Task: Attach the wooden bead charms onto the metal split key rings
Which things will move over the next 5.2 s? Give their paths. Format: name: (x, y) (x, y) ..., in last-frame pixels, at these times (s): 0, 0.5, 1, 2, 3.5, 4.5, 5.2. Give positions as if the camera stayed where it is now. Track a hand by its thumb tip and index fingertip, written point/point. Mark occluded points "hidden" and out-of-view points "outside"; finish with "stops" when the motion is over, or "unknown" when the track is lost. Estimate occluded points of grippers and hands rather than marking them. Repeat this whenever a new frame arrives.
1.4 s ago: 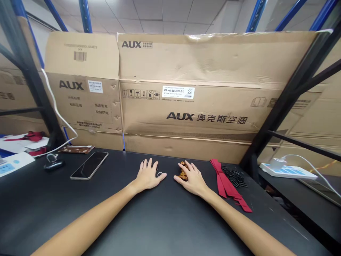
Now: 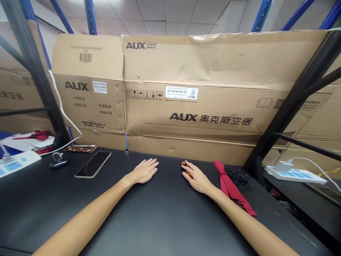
left hand: (157, 169)/(159, 163) (168, 178)/(169, 169) (171, 184)/(170, 172) (173, 191)/(172, 173) (175, 194)/(173, 172) (176, 191)/(174, 174) (169, 181)/(171, 172)
right hand: (184, 173)/(182, 167) (173, 190)/(171, 175) (175, 190)/(172, 173) unknown

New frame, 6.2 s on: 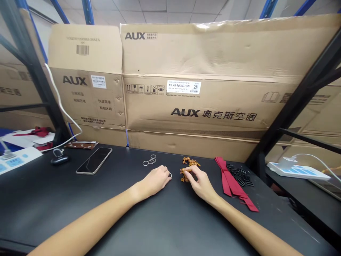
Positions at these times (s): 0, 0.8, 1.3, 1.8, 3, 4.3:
wooden bead charm: (184, 176) (183, 175) (181, 177) (181, 178) (182, 183) (180, 183)
metal split key ring: (170, 175) (171, 175) (171, 177) hidden (175, 179) (176, 176)
left hand: (172, 178)/(168, 179) (169, 177)/(168, 179) (173, 181)/(167, 180) (168, 181)/(168, 182) (176, 176)/(177, 183) (176, 174)/(177, 181)
right hand: (186, 171)/(184, 173) (184, 173)/(182, 176) (182, 176)/(180, 179) stops

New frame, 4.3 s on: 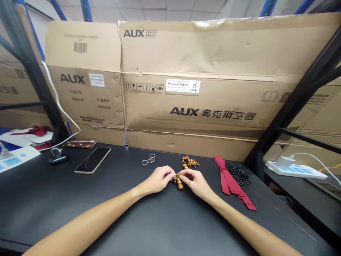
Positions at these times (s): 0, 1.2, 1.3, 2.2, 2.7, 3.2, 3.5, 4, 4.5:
wooden bead charm: (179, 182) (179, 179) (179, 179) (180, 178) (180, 177) (180, 177) (180, 176) (179, 178) (180, 175)
left hand: (175, 173)/(175, 180) (174, 182)/(174, 183) stops

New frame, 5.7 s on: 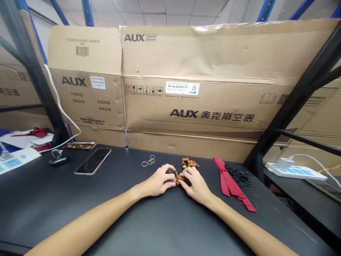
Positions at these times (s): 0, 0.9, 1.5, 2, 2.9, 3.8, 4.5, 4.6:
wooden bead charm: (178, 178) (179, 179) (179, 177) (174, 175) (179, 156) stops
metal split key ring: (150, 163) (150, 163) (150, 163) (150, 163) (150, 163) (150, 163) (174, 177) (175, 178)
left hand: (175, 184)/(175, 186) (176, 182)/(175, 185) (173, 177)/(173, 183) (173, 184)/(171, 184) (172, 180)/(169, 169) (172, 180)/(170, 170) (175, 184)/(179, 178) (175, 184)/(177, 180)
right hand: (180, 180)/(179, 179) (180, 181)/(180, 182) (181, 178)/(180, 177) (179, 183)/(181, 186) (178, 180)/(178, 174) unknown

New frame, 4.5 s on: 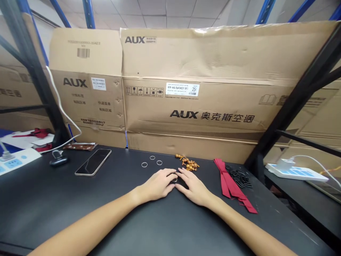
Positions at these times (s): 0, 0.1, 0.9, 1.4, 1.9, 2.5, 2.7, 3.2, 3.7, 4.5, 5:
wooden bead charm: hidden hidden hidden hidden hidden (184, 170) (184, 170) (176, 175) (175, 182) (176, 186) (177, 187)
left hand: (175, 185)/(179, 179) (175, 185)/(177, 181) (172, 180)/(171, 183) (172, 181)/(171, 183) (172, 181)/(171, 183) (172, 181)/(171, 183) (172, 181)/(171, 183) (169, 178)/(169, 180) (169, 177)/(169, 179) (173, 181)/(172, 182) (178, 190)/(177, 187)
right hand: (176, 185)/(176, 172) (177, 186)/(175, 173) (192, 173)/(189, 171) (188, 169)/(186, 165) (191, 168)/(184, 160) (184, 171)/(180, 169) (181, 170)/(176, 166) (178, 173)/(173, 173) (180, 182)/(174, 179) (177, 181)/(176, 185) (177, 181)/(175, 186)

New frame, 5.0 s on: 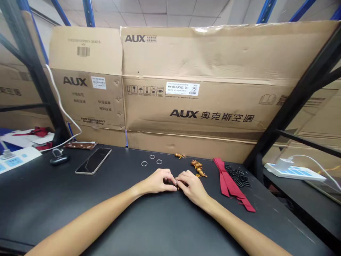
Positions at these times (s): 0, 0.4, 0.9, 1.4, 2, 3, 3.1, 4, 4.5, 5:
wooden bead charm: (176, 186) (178, 186) (180, 183) (179, 179) (179, 179) (179, 179) (180, 179) (179, 179) (178, 181) (176, 183)
left hand: (177, 189)/(177, 186) (175, 181)/(174, 184) (174, 179)/(172, 182) (173, 179)/(172, 182) (174, 180)/(172, 184) (174, 181)/(173, 184) (174, 182)/(173, 184) (175, 184)/(172, 184) stops
right hand: (177, 180)/(175, 185) (176, 180)/(173, 180) (183, 183)/(179, 182) (179, 181)/(178, 180) (180, 181)/(178, 177) (179, 181)/(177, 179) (179, 181)/(178, 179) (180, 181)/(178, 180) (180, 182)/(174, 179) (177, 183)/(175, 185)

